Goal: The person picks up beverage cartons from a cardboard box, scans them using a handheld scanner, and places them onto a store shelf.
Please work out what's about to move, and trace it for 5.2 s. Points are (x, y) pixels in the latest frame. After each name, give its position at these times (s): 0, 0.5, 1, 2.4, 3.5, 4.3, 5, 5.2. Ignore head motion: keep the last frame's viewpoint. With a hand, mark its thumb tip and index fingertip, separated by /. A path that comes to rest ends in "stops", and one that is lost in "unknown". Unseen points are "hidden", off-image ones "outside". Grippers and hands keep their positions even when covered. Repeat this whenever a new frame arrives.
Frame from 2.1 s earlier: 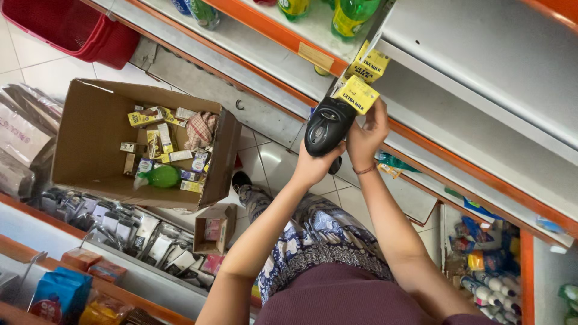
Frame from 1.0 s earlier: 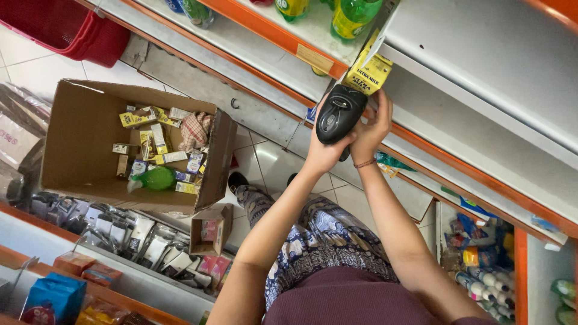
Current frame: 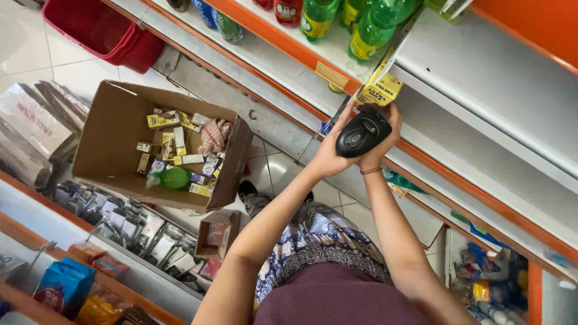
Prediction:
black handheld barcode scanner: (362, 133) (284, 164) (188, 190) (179, 160) (167, 190) (233, 190) (379, 156) (383, 154)
yellow Ultra Milk carton: (380, 90) (394, 117) stops
yellow Ultra Milk carton: (163, 120) (163, 120) (163, 120) (182, 144) (174, 127) (256, 157) (434, 142) (436, 133)
left hand: (365, 155)/(354, 101) (294, 183)/(289, 176) (204, 197)/(200, 194) (192, 160)/(191, 159) (176, 200)/(169, 193) (234, 205)/(235, 181) (372, 174)/(386, 148) (375, 169)/(389, 149)
right hand: (363, 111)/(389, 99) (327, 154)/(342, 137) (239, 153)/(236, 139) (194, 150)/(195, 148) (187, 143)/(188, 122) (266, 184)/(268, 153) (408, 152)/(444, 142) (409, 144)/(439, 134)

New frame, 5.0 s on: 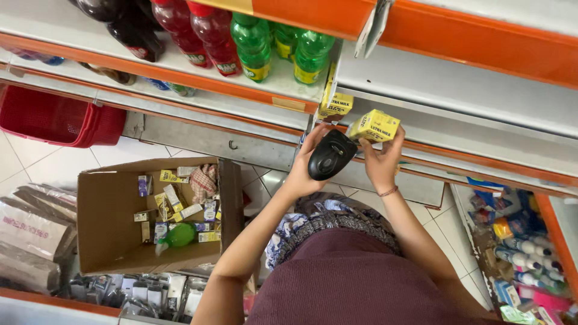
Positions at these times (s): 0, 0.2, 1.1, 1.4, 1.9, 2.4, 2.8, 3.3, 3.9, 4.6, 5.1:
black handheld barcode scanner: (331, 154) (335, 151) (340, 149) (315, 167) (216, 221) (169, 229) (176, 220) (188, 205) (187, 208) (161, 224) (159, 230)
yellow Ultra Milk carton: (374, 127) (372, 119) (366, 112) (362, 138) stops
yellow Ultra Milk carton: (172, 198) (172, 198) (172, 198) (172, 198) (172, 198) (172, 198) (172, 198) (184, 196) (180, 191) (167, 213) (156, 209)
left hand: (331, 173)/(336, 145) (333, 167)/(339, 145) (336, 165)/(341, 145) (312, 189)/(313, 161) (229, 228)/(222, 226) (182, 227)/(180, 229) (184, 215)/(186, 215) (195, 202)/(195, 205) (196, 203)/(197, 206) (179, 225)/(171, 215) (179, 242)/(154, 220)
right hand: (362, 139)/(389, 121) (360, 132)/(383, 115) (353, 121)/(377, 100) (347, 153)/(366, 143) (250, 185)/(243, 172) (196, 205)/(188, 202) (193, 203)/(187, 199) (199, 194)/(188, 184) (190, 190)/(190, 181) (197, 213)/(178, 201) (196, 220)/(186, 209)

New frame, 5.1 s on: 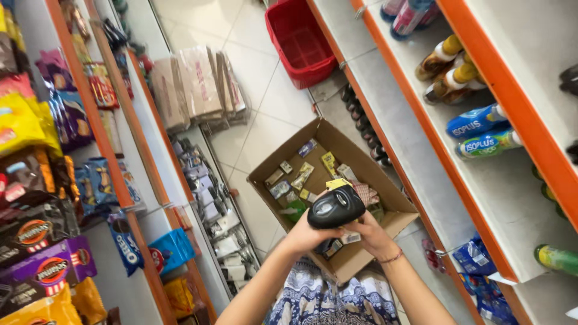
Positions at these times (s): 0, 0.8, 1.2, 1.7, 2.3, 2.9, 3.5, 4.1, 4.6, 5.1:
black handheld barcode scanner: (336, 208) (327, 244) (348, 250) outside outside outside (560, 324) outside (409, 272) (302, 234)
yellow Ultra Milk carton: (340, 185) (383, 209) (407, 232) outside outside outside outside outside outside outside
left hand: (341, 235)/(339, 196) (324, 266)/(323, 256) (353, 272)/(351, 265) outside outside outside outside/(572, 306) outside (416, 295)/(411, 284) (313, 249)/(311, 242)
right hand: (344, 223)/(340, 203) (367, 210)/(373, 195) (394, 243)/(397, 216) outside/(494, 321) outside outside outside outside (480, 302)/(511, 299) (386, 239)/(395, 227)

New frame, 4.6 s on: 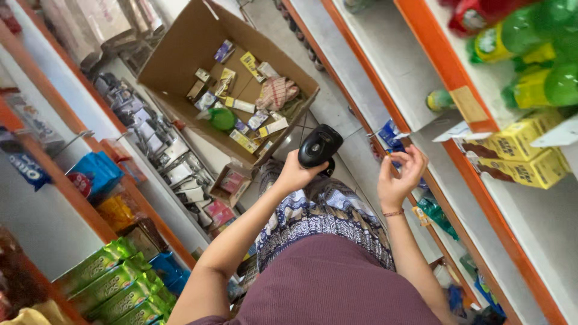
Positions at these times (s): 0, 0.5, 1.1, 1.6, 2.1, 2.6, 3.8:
black handheld barcode scanner: (320, 146) (216, 137) (229, 118) (229, 113) (204, 105) (222, 106) (371, 169)
yellow Ultra Milk carton: (240, 105) (240, 105) hidden hidden (218, 87) (243, 58) (423, 172)
left hand: (327, 165)/(323, 157) (229, 149)/(227, 144) (237, 118)/(238, 122) (238, 113)/(237, 116) (215, 108)/(217, 110) (230, 116)/(226, 112) (368, 194)/(369, 183)
right hand: (388, 157)/(411, 145) (300, 122)/(304, 106) (250, 124)/(249, 114) (250, 127)/(248, 120) (236, 95)/(229, 96) (255, 70)/(242, 58) (393, 184)/(415, 171)

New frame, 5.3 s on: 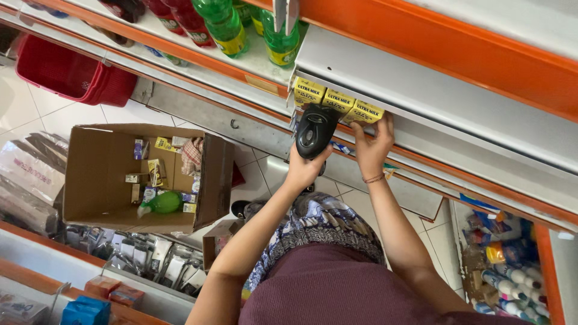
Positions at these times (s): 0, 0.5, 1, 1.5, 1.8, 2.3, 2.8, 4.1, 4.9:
black handheld barcode scanner: (316, 130) (287, 147) (185, 208) (140, 211) (150, 185) (189, 186) (191, 186) (146, 195) (134, 214)
yellow Ultra Milk carton: (364, 113) (319, 108) stops
yellow Ultra Milk carton: (200, 170) (200, 170) (200, 170) (200, 170) (200, 170) (200, 170) (199, 172) (145, 152) (152, 162)
red and white checkered cloth: (191, 155) (191, 155) (191, 155) (191, 155) (189, 163) (190, 172) (165, 165) stops
left hand: (331, 148)/(327, 142) (303, 163)/(297, 159) (200, 212)/(197, 210) (153, 211)/(159, 212) (158, 182)/(160, 184) (195, 185)/(200, 190) (197, 186)/(199, 186) (157, 205)/(154, 203) (139, 232)/(140, 227)
right hand: (353, 123)/(370, 105) (357, 147)/(393, 136) (248, 164)/(245, 147) (186, 180)/(177, 160) (203, 177)/(190, 157) (210, 183)/(208, 172) (203, 176)/(209, 174) (157, 155)/(149, 144) (168, 158)/(161, 144)

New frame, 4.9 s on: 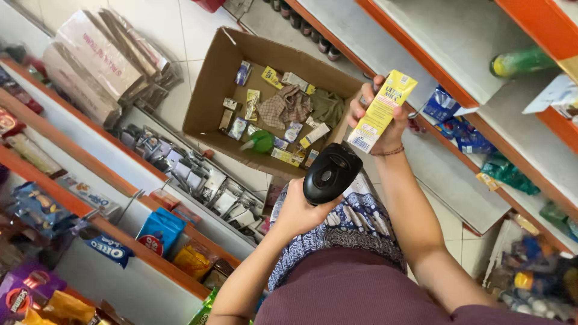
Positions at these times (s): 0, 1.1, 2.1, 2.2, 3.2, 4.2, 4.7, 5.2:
black handheld barcode scanner: (331, 173) (499, 142) outside outside (465, 115) (264, 141) (271, 102) (271, 94)
yellow Ultra Milk carton: (382, 110) outside outside outside outside hidden hidden hidden
left hand: (338, 199)/(334, 191) (505, 173)/(501, 161) outside outside (479, 137)/(471, 134) (281, 147)/(280, 152) (281, 102)/(281, 104) (280, 95)/(287, 96)
right hand: (399, 110)/(376, 86) (549, 170)/outside outside outside (562, 140)/outside (336, 100)/(332, 90) (306, 100)/(307, 90) (301, 99)/(302, 90)

